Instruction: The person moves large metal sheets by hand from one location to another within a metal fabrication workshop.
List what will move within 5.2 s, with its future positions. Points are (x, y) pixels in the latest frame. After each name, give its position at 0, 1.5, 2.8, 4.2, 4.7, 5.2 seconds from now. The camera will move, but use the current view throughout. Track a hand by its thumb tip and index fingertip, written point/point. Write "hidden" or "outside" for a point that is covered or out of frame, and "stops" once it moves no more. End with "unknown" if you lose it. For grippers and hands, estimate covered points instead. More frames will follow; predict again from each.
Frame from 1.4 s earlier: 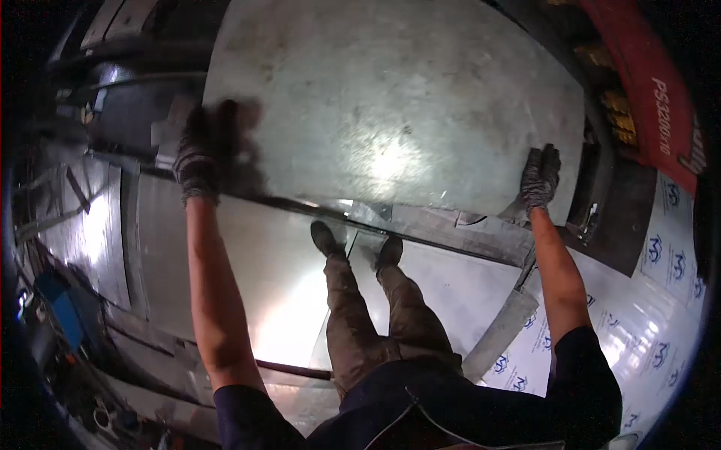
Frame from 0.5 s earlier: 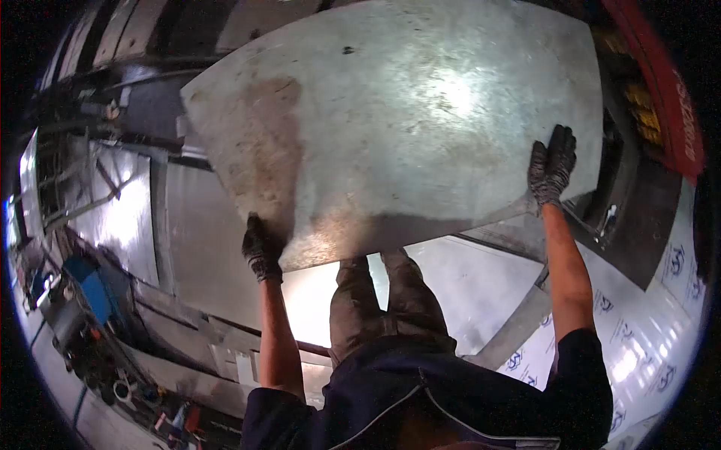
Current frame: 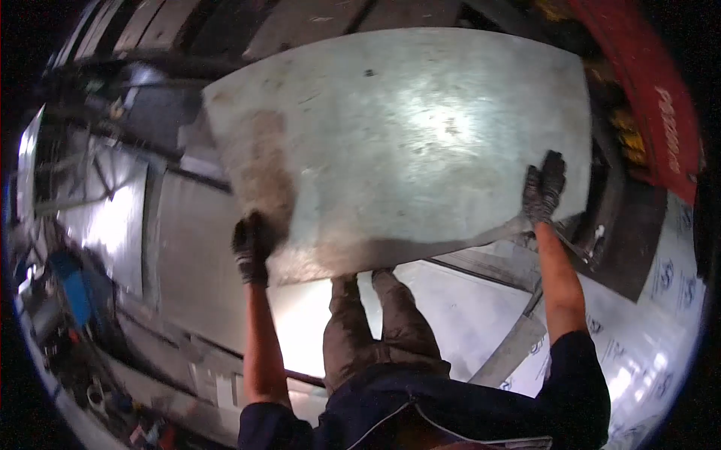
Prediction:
light grey rectangular metal sheet: (400, 146) (531, 163) (468, 147) (403, 344) (432, 397) (472, 395)
left hand: (251, 219)/(259, 221) (518, 127)/(505, 91) (282, 218)/(231, 231) (293, 198)/(267, 177) (488, 307)/(489, 282) (545, 328)/(547, 312)
right hand: (531, 169)/(551, 153) (555, 177)/(571, 164) (585, 160)/(587, 165) (457, 400)/(454, 404) outside (397, 447)/(386, 449)

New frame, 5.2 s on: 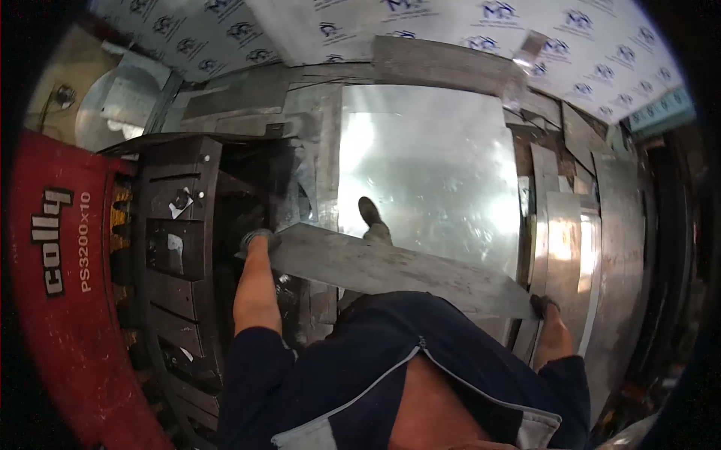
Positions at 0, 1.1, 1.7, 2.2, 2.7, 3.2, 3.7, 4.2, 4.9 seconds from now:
light grey rectangular metal sheet: (400, 273) (320, 69) (282, 52) (233, 50) (208, 51) (180, 56) (151, 80) (138, 82) (128, 76)
left hand: (279, 243)/(271, 238) (240, 86)/(229, 92) (217, 89)/(210, 100) (181, 94)/(177, 105) (165, 97)/(161, 106) (146, 98)/(144, 106) (131, 115)/(131, 120) (114, 120)/(113, 126) (109, 105)/(107, 111)
right hand: (531, 297)/(538, 303) (471, 83)/(474, 87) (398, 23)/(405, 24) (322, 9)/(333, 8) (287, 7)/(295, 6) (241, 12)/(247, 11) (200, 24)/(206, 24) (186, 41)/(192, 38) (169, 47)/(171, 47)

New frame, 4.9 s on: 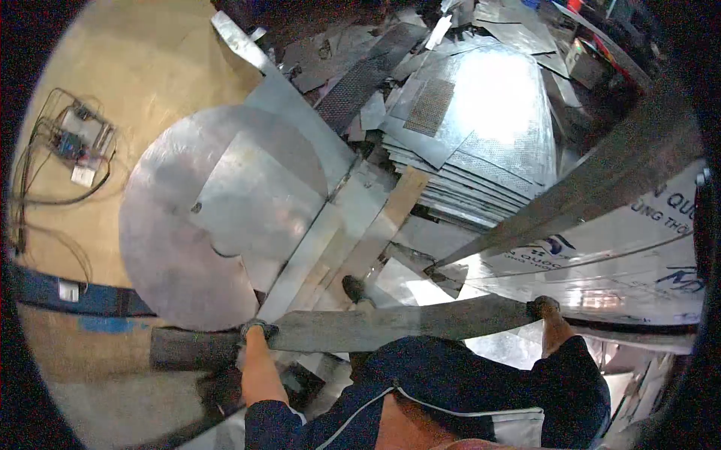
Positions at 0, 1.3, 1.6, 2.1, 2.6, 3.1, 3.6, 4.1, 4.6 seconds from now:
light grey rectangular metal sheet: (400, 324) (372, 176) (372, 169) (400, 100) (436, 41) (467, 122) stops
left hand: (275, 328)/(261, 331) (320, 108)/(311, 105) (346, 96)/(339, 94) (408, 45)/(408, 45) outside (295, 130)/(291, 136) (355, 65)/(358, 62) (328, 122)/(330, 121) (346, 108)/(344, 112)
right hand: (535, 308)/(537, 308) (452, 300)/(452, 309) (416, 307)/(414, 315) (378, 233)/(389, 231) (436, 104)/(433, 116) (404, 117)/(400, 127) (416, 96)/(422, 102) (401, 167)/(398, 178) (429, 158)/(426, 167)

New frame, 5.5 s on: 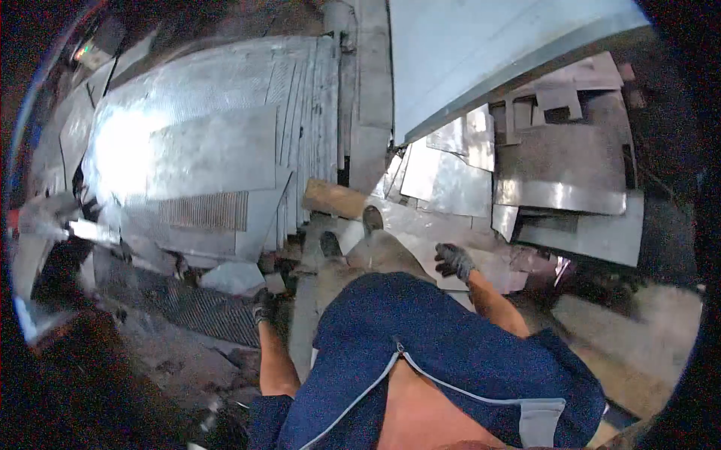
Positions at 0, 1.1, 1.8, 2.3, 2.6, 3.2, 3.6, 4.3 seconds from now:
left hand: (274, 296)/(271, 293) (330, 238)/(326, 235) (418, 211)/(413, 207) (470, 150)/(463, 152) (472, 126)/(464, 127) (485, 113)/(478, 111) (488, 108)/(476, 108) (482, 111)/(470, 108)
right hand: (440, 246)/(437, 249) (482, 283)/(470, 288) (492, 297)/(481, 302) (529, 255)/(519, 258) (532, 226)/(522, 230) (537, 214)/(529, 218) (536, 230)/(526, 233) (563, 203)/(557, 204)

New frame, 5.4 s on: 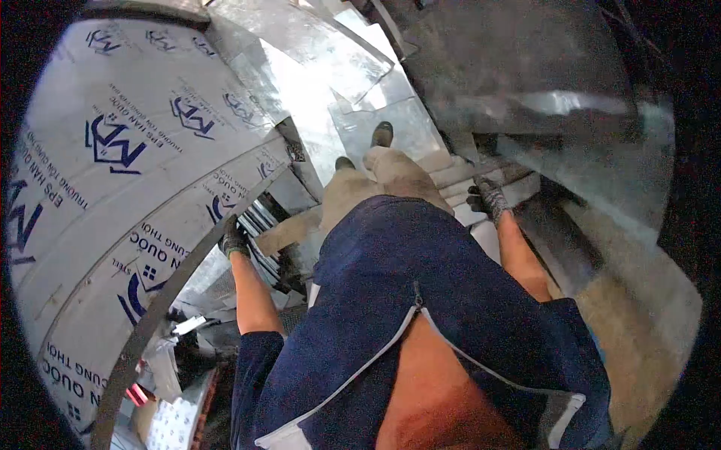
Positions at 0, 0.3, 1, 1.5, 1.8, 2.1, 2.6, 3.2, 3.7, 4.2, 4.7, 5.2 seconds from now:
left hand: (232, 214)/(229, 218) (229, 214)/(231, 218) (304, 266)/(300, 252) (433, 207)/(427, 191) (641, 294)/(656, 299) unknown
right hand: (478, 175)/(471, 182) (460, 207)/(457, 210) (447, 285)/(442, 285) (467, 302)/(473, 295) (507, 288)/(509, 283) (541, 289)/(536, 286) (528, 260)/(526, 259) (537, 232)/(534, 228) (507, 270)/(505, 272) (554, 258)/(551, 255) (502, 237)/(499, 236) (608, 106)/(623, 100)

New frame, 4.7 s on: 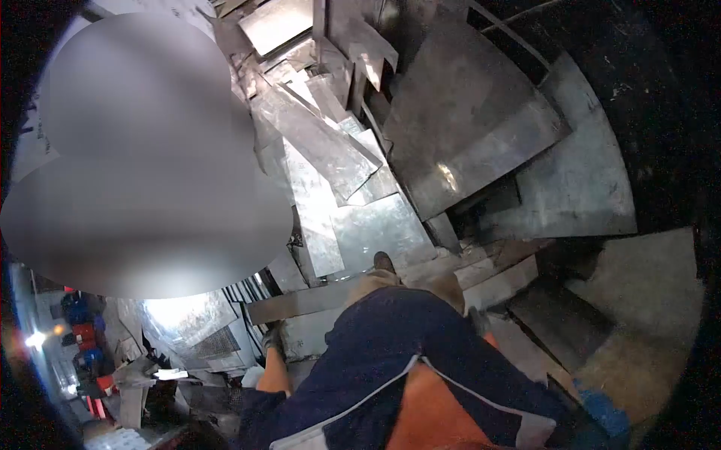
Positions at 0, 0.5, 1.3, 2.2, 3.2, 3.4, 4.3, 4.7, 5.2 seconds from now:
left hand: (273, 323)/(278, 321) (311, 265)/(311, 266) (284, 166)/(286, 158) (226, 139)/(228, 143) (241, 65)/(242, 69) (249, 44)/(250, 48) (218, 46)/(219, 48) (209, 60)/(209, 63) (235, 5)/(237, 8)
right hand: (466, 306)/(466, 309) (509, 104)/(524, 90) (498, 72)/(515, 74) outside outside outside outside outside outside

